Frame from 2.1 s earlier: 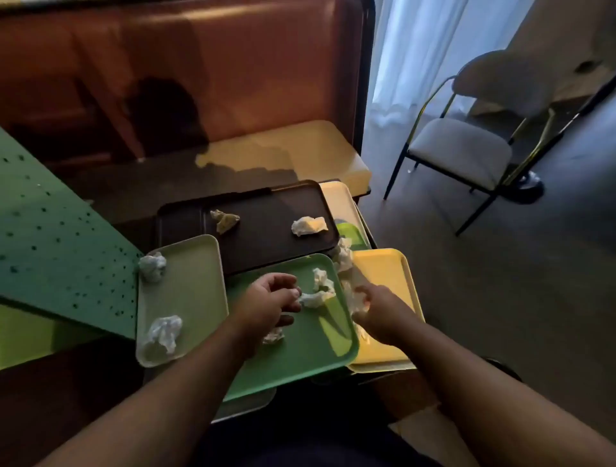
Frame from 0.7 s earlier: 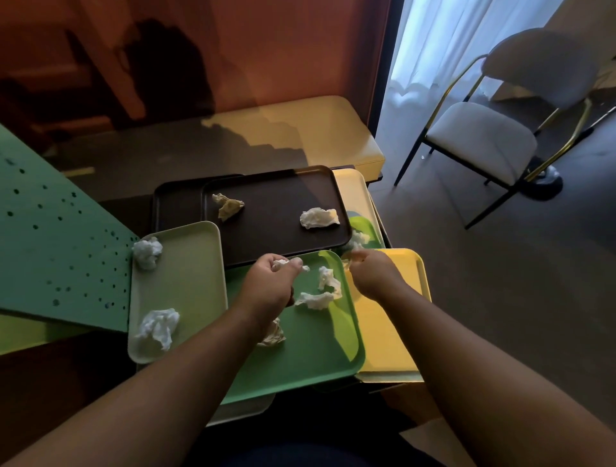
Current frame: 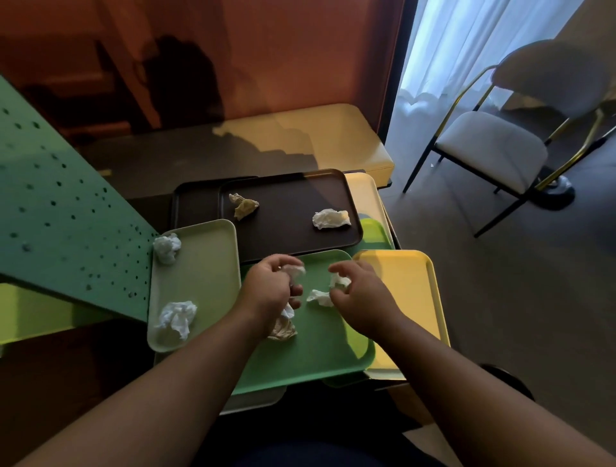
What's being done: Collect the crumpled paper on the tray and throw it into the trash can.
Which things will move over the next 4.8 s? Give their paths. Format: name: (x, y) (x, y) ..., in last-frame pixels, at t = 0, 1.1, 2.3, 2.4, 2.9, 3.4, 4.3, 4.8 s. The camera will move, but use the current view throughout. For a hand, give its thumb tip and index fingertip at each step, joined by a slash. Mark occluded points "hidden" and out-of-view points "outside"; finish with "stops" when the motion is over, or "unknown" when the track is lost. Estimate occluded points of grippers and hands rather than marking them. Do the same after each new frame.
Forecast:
crumpled white tissue: (287, 310) (226, 316) (169, 369) (156, 380) (167, 370) (179, 331) (206, 288) (213, 280)
twisted white tissue: (327, 292) (255, 275) hidden hidden hidden hidden hidden hidden
crumpled brown paper: (283, 328) (283, 328) (193, 326) (183, 333) hidden hidden hidden hidden
crumpled white tissue: (177, 318) (177, 318) (177, 318) (177, 318) (165, 299) (182, 292) hidden hidden
white tissue ball: (167, 247) (167, 247) (167, 247) (167, 247) (167, 247) (164, 248) (208, 249) (218, 238)
left hand: (284, 281)/(301, 267) (217, 271)/(226, 270) (151, 307)/(167, 310) (143, 325)/(147, 317) (142, 295)/(167, 306) (154, 283)/(171, 265) (186, 231)/(198, 235) (201, 211)/(214, 227)
right hand: (332, 288)/(329, 268) (273, 278)/(268, 277) (172, 312)/(172, 293) (171, 315)/(169, 297) (171, 295)/(163, 294) (164, 249)/(160, 253) (221, 207)/(216, 212) (235, 217)/(226, 215)

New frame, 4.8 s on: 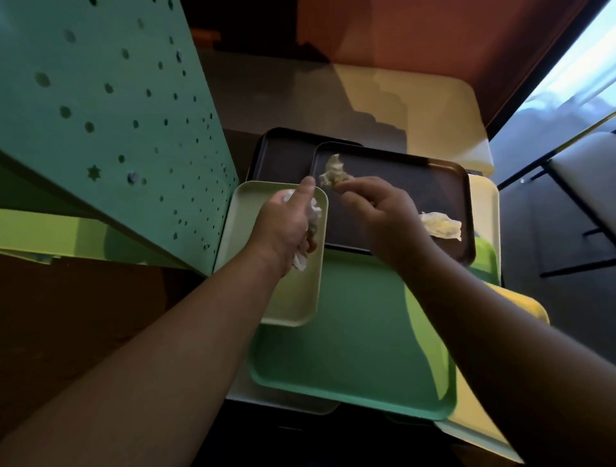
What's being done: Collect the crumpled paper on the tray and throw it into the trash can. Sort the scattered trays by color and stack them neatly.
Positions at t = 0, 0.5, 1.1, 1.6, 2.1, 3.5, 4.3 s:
crumpled white tissue: (299, 261) (390, 276) (529, 328) outside hidden hidden hidden
white tissue ball: (312, 210) (383, 214) hidden hidden hidden hidden hidden
small crumpled brown paper: (334, 172) (397, 234) hidden hidden hidden hidden hidden
flat crumpled white tissue: (441, 225) (433, 224) (555, 270) outside outside hidden hidden
left hand: (311, 177)/(316, 198) (407, 223)/(416, 220) (539, 245)/(558, 266) outside outside (507, 457)/(504, 444) outside
right hand: (348, 196)/(335, 189) (444, 229)/(443, 209) (570, 288)/(563, 291) outside outside (518, 460)/(527, 461) outside

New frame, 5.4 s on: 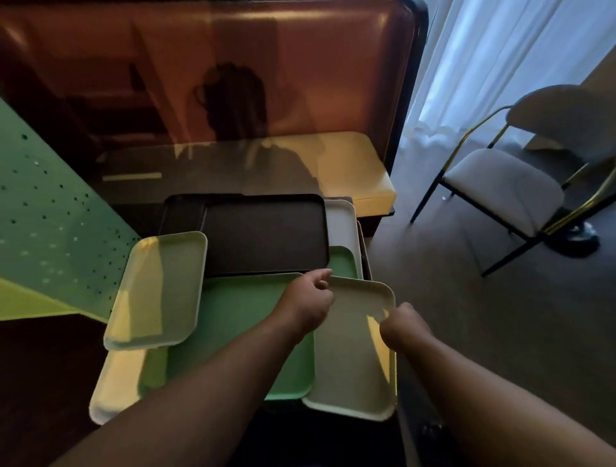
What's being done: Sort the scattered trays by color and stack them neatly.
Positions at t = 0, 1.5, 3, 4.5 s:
small beige tray: (350, 347) (150, 280) (246, 336) (274, 229)
green tray: (241, 332) (241, 332) (241, 332) (263, 232)
dark brown tray: (266, 234) (266, 234) (266, 234) (265, 278)
left hand: (326, 296)/(331, 269) (134, 328)/(114, 285) (188, 319)/(187, 323) (205, 232)/(194, 229)
right hand: (389, 323)/(397, 317) (185, 291)/(190, 300) (283, 296)/(288, 275) (314, 221)/(326, 212)

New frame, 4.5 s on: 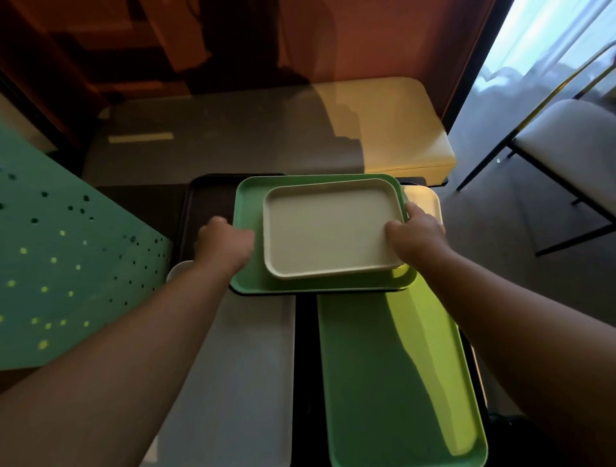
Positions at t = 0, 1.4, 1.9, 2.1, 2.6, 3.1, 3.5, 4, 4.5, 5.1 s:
small beige tray: (334, 227) (383, 329) (399, 355) (397, 359) (393, 355) (396, 355) (394, 351) (394, 360) (396, 364) (405, 299)
green tray: (322, 234) (378, 319) (389, 338) (389, 345) (381, 345) (385, 349) (392, 342) (393, 354) (395, 357) (404, 293)
dark brown tray: (322, 291) (413, 446) hidden hidden hidden hidden hidden hidden hidden hidden
green tray: (397, 371) (397, 371) (397, 371) (397, 371) (397, 371) (397, 371) (397, 371) (397, 371) outside (414, 417)
white tray: (424, 202) (424, 202) (424, 202) (424, 202) (424, 202) (424, 202) (424, 202) (424, 202) (424, 202) (412, 283)
left hand: (246, 233)/(229, 224) (286, 262)/(329, 279) (326, 287)/(330, 290) (329, 285)/(329, 292) (327, 304)/(328, 295) (324, 323)/(331, 308) (332, 326)/(339, 304) (329, 327)/(325, 315) (347, 326)/(310, 300) (368, 256)/(329, 248)
right hand: (390, 219)/(402, 203) (482, 321)/(448, 344) (470, 349)/(447, 360) (460, 359)/(446, 365) (461, 349)/(455, 358) (462, 347)/(440, 342) (469, 343)/(457, 342) (451, 361)/(463, 346) (443, 361)/(465, 343) (455, 298)/(460, 290)

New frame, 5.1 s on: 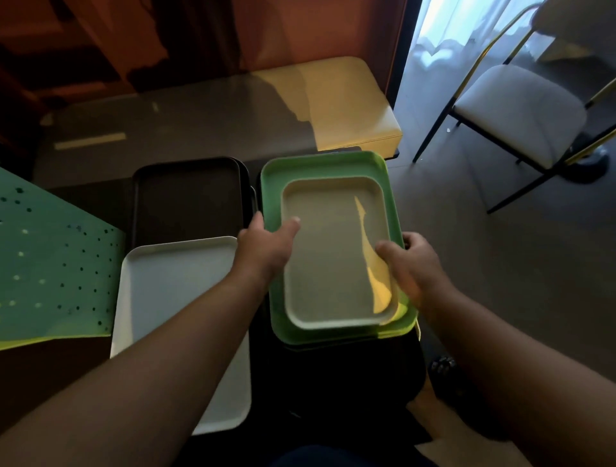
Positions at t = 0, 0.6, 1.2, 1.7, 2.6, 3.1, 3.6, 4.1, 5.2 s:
small beige tray: (338, 250) (329, 227) (330, 221) (359, 249) (280, 252) (192, 337) (184, 352) (184, 350) (258, 306)
green tray: (336, 246) (328, 222) (325, 205) (360, 212) (278, 223) (186, 326) (180, 337) (177, 336) (255, 302)
green tray: (345, 342) (331, 275) (344, 241) (370, 173) hidden hidden hidden hidden hidden
white tray: (322, 239) (331, 284) (344, 238) (366, 161) hidden hidden hidden hidden hidden
left hand: (296, 214)/(271, 217) (304, 210)/(272, 206) (307, 216)/(271, 205) (316, 253)/(269, 204) (221, 209)/(206, 199) (142, 338)/(132, 324) (124, 344)/(122, 329) (117, 344)/(117, 319) (205, 275)/(202, 277)
right hand: (378, 243)/(387, 238) (366, 224)/(380, 221) (375, 235)/(387, 200) (392, 257)/(400, 244) (320, 218)/(332, 198) (227, 300)/(240, 292) (220, 311)/(238, 298) (222, 310)/(247, 278) (308, 283)/(309, 264)

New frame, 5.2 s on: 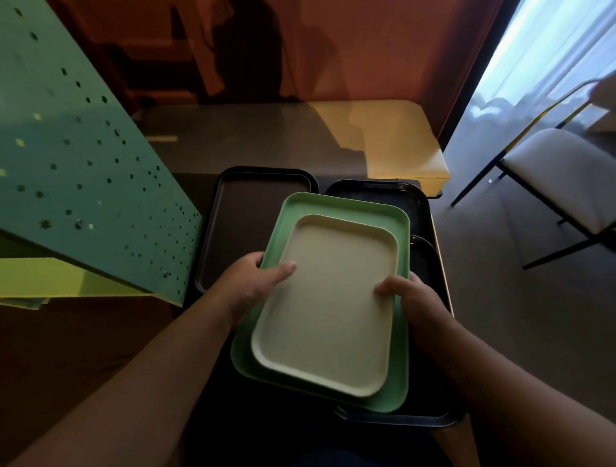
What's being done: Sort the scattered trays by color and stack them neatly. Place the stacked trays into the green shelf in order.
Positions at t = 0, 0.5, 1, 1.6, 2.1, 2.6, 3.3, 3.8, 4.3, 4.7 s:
small beige tray: (329, 301) (344, 280) (322, 267) (355, 244) (442, 246) (436, 262) (487, 103) hidden hidden hidden
green tray: (327, 298) (338, 274) (319, 263) (348, 237) (422, 232) (428, 234) (469, 111) hidden hidden hidden
large dark brown tray: (252, 226) (251, 231) (241, 235) (262, 217) (309, 227) (340, 236) (395, 253) (276, 34) hidden hidden
left hand: (292, 264)/(285, 266) (253, 297)/(259, 300) (239, 286)/(242, 288) (275, 306)/(290, 285) (323, 308)/(343, 279) (376, 277)/(375, 261) (329, 120)/(374, 129) unknown
right hand: (376, 290)/(376, 274) (388, 274)/(384, 265) (369, 261)/(365, 251) (406, 236)/(400, 217) (493, 251)/(472, 242) (503, 254)/(509, 185) (583, 92)/(528, 81) unknown

